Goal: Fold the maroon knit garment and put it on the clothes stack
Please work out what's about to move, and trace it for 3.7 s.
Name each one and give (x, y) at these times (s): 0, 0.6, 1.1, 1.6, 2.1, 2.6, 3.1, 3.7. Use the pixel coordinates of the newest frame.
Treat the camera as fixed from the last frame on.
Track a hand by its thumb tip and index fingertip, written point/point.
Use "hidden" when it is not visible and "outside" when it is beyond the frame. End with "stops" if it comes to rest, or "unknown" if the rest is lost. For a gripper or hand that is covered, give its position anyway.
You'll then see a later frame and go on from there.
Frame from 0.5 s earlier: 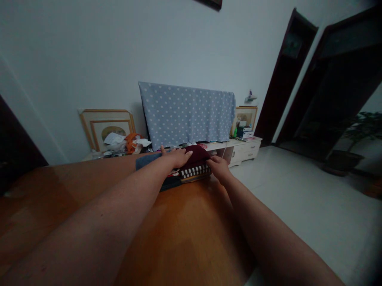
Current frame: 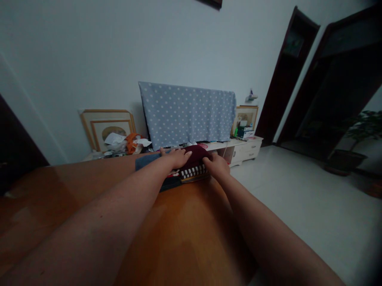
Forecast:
left hand: (191, 152)/(187, 152) (192, 153)/(187, 154) (192, 152)/(187, 151) (168, 153)/(170, 150) (133, 214)/(141, 198) outside/(39, 260) outside outside
right hand: (206, 158)/(208, 160) (207, 153)/(203, 148) (207, 155)/(203, 150) (223, 169)/(218, 166) (197, 219)/(192, 208) outside/(153, 269) outside outside

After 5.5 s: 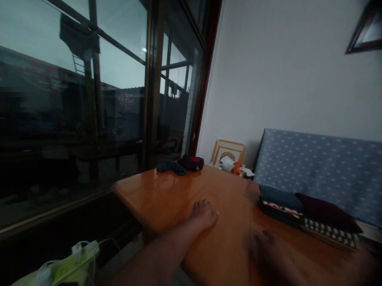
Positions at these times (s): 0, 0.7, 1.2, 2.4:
dark blue-grey garment: (171, 168) (171, 168) (171, 168) (183, 182)
left hand: (219, 214)/(212, 210) (207, 202)/(207, 201) (166, 169)/(167, 170) (159, 166)/(161, 167)
right hand: (258, 235)/(259, 234) (223, 210)/(220, 213) (206, 186)/(205, 189) (179, 147)/(180, 149)

